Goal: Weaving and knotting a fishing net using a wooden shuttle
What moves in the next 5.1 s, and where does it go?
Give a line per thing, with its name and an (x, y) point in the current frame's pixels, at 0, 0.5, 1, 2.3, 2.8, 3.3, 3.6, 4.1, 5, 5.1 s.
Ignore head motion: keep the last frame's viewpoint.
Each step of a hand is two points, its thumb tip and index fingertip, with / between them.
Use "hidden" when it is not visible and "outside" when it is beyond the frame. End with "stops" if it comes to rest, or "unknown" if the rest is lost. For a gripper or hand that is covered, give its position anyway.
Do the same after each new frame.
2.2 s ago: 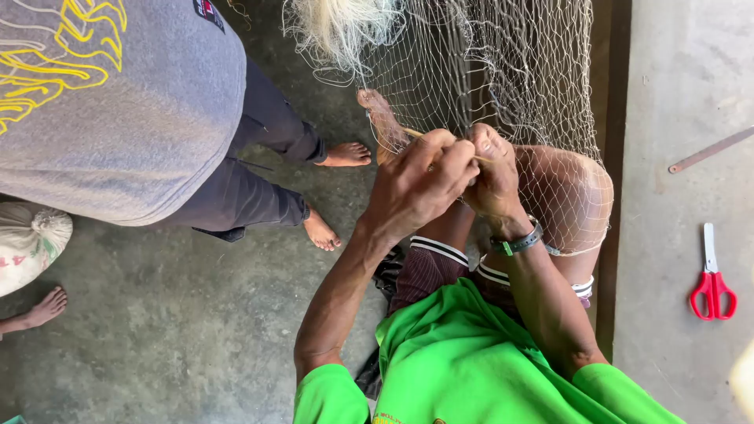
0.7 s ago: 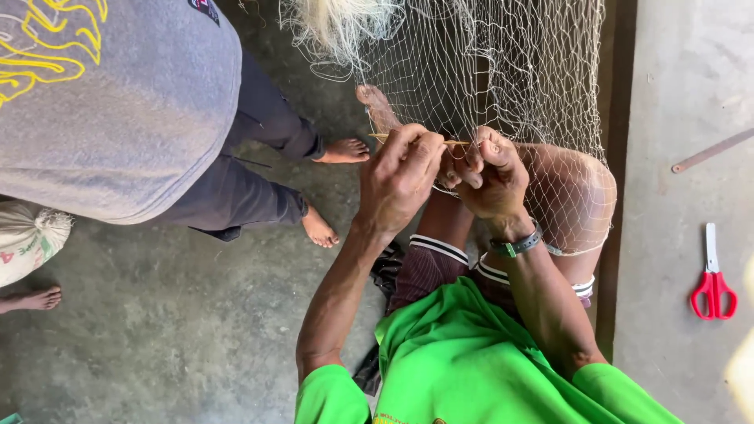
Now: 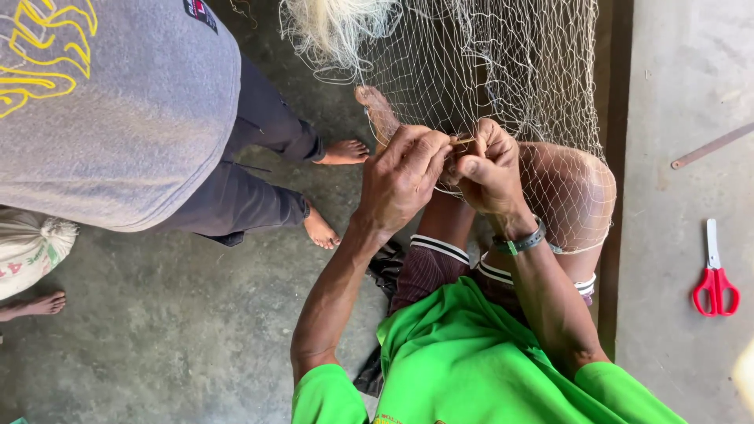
wooden netting shuttle: (434, 145) (458, 149) (443, 150) (443, 94) (449, 123) (418, 135) (394, 45) (365, 148) (459, 258) (452, 256)
white fishing net: (497, 100) (500, 96) (500, 95) (511, 97) (513, 100) (512, 99) (512, 100) (513, 100) (499, 103) (501, 104)
left hand: (446, 143)/(448, 139) (438, 160)/(451, 137) (466, 160)/(473, 142) (443, 112)/(461, 121) (454, 136)/(460, 145) (405, 144)/(427, 129) (378, 30)/(399, 28) (367, 170)/(385, 174) (458, 268)/(478, 267) (451, 267)/(474, 263)
right hand: (463, 159)/(476, 161) (455, 165)/(473, 157) (464, 161)/(462, 159) (508, 156)/(498, 168) (508, 156)/(500, 168) (504, 165)/(491, 177) (495, 163)/(487, 175) (493, 165)/(487, 174) (446, 150)/(471, 178) (441, 148)/(470, 177)

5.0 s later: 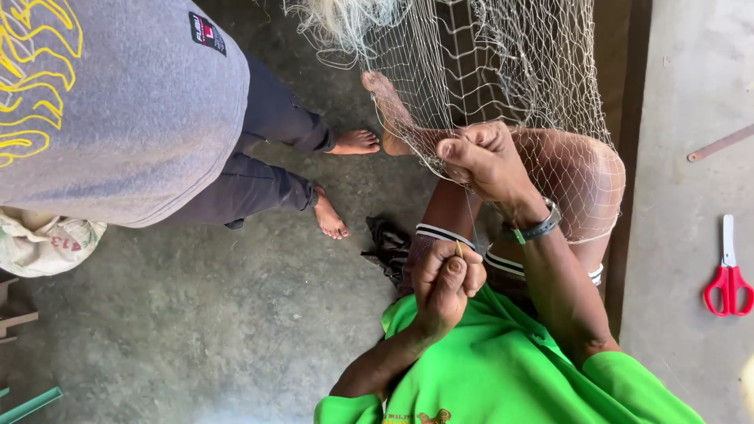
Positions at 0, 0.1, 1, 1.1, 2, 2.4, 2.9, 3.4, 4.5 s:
wooden netting shuttle: (458, 252) (451, 250) (330, 201) (354, 188) (418, 159) (413, 163) (446, 163) (475, 131) (488, 297)
white fishing net: (501, 94) (503, 96) (505, 75) (504, 76) (499, 91) (498, 94) (502, 94) (504, 84) (493, 98)
left hand: (456, 262)/(478, 261) (449, 261)/(473, 258) (335, 207)/(347, 179) (367, 190)/(384, 165) (414, 159)/(417, 154) (410, 164)/(412, 159) (441, 164)/(446, 161) (483, 134)/(479, 125) (501, 307)/(497, 293)
right hand: (446, 143)/(472, 172) (441, 141)/(470, 170) (499, 119)/(495, 119) (505, 117)/(503, 116) (487, 128)/(500, 128) (482, 140)/(509, 130) (492, 156)/(510, 149) (473, 142)/(485, 113) (460, 161)/(453, 145)

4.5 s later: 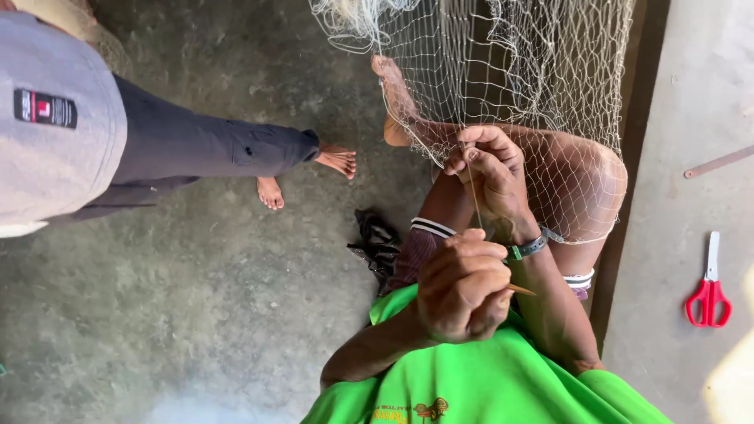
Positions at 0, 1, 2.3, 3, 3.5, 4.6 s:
wooden netting shuttle: (501, 284) (526, 305) (432, 136) (426, 111) (450, 127) (438, 261)
left hand: (514, 294)/(509, 280) (538, 313)/(529, 300) (440, 135)/(439, 131) (444, 119)/(438, 114) (461, 135)/(467, 121) (428, 257)/(442, 253)
right hand: (469, 153)/(463, 136) (475, 147)/(475, 145) (467, 144)/(470, 144) (465, 138)/(464, 139) (458, 139)/(457, 143) (465, 155)/(464, 160)

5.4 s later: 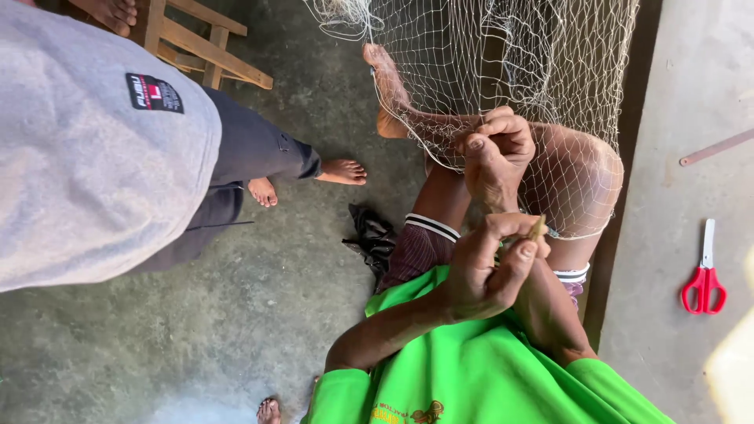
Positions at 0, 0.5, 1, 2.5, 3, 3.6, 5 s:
wooden netting shuttle: (530, 236) (486, 131) (497, 56) (435, 112) (456, 124) (439, 247) (476, 129)
white fishing net: (511, 88) (515, 78) (540, 77) (512, 76) (511, 75) (510, 78) (517, 66)
left hand: (530, 247)/(538, 224) (481, 160)/(492, 132) (496, 24)/outside (441, 119)/(444, 113) (473, 139)/(479, 124) (422, 238)/(436, 235) (481, 135)/(484, 124)
right hand: (468, 135)/(480, 133) (487, 120)/(489, 127) (476, 117)/(493, 89) (485, 125)/(487, 124) (458, 128)/(468, 133) (455, 145)/(461, 148) (497, 116)/(490, 120)

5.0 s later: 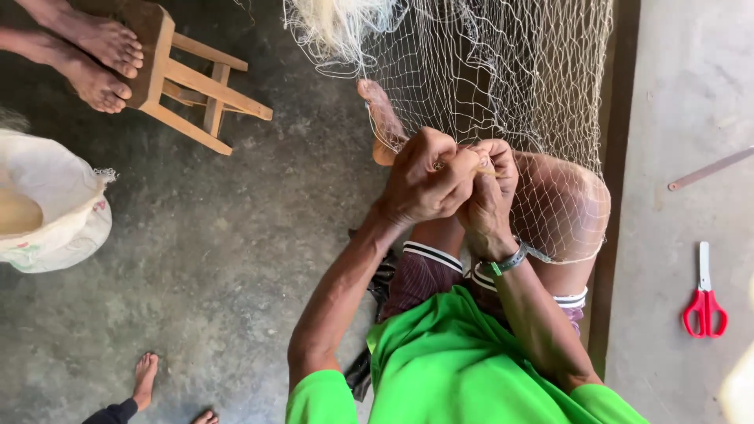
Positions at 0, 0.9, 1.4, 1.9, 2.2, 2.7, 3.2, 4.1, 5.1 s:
wooden netting shuttle: (464, 165) (356, 228) (420, 140) (429, 143) (440, 132) (517, 259) (440, 171) (437, 160) (433, 168)
left hand: (470, 170)/(472, 160) (365, 244)/(374, 226) (412, 149)/(423, 137) (437, 147)/(437, 129) (443, 123)/(443, 114) (535, 285)/(539, 282) (452, 201)/(454, 188) (436, 158)/(442, 151) (424, 178)/(422, 138)
right hand: (484, 150)/(478, 154) (453, 175)/(450, 165) (495, 145)/(495, 139) (490, 150)/(487, 147) (463, 145)/(464, 149) (486, 158)/(471, 152) (474, 143)/(472, 144) (473, 151)/(474, 150) (471, 145)/(468, 147)

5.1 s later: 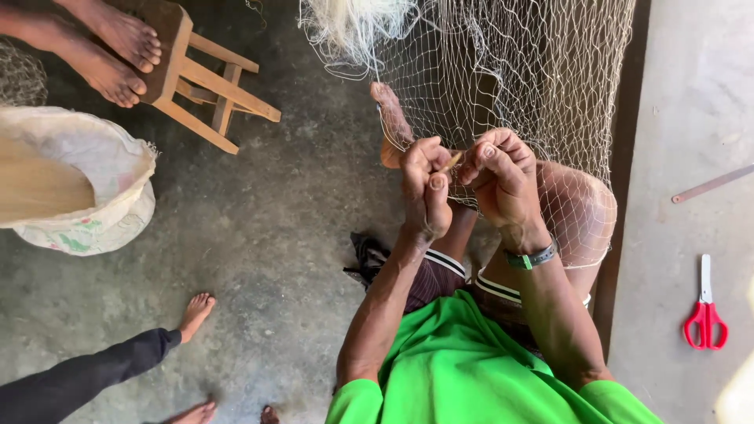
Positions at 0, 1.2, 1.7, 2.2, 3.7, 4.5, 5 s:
wooden netting shuttle: (445, 167) (414, 156) (460, 263) (459, 262) (502, 273) (416, 133) (426, 138)
white fishing net: (509, 104) (509, 104) (510, 113) (507, 119) (507, 112) stops
left hand: (437, 177)/(436, 139) (428, 145)/(431, 126) (467, 268)/(468, 253) (475, 250)/(479, 241) (515, 279)/(516, 264) (435, 140)/(434, 128) (439, 145)/(441, 136)
right hand: (483, 148)/(479, 150) (473, 164)/(479, 115) (479, 174)/(465, 137) (480, 177)/(464, 150) (485, 145)/(484, 140) (475, 146)/(465, 149) (461, 154)/(457, 159)

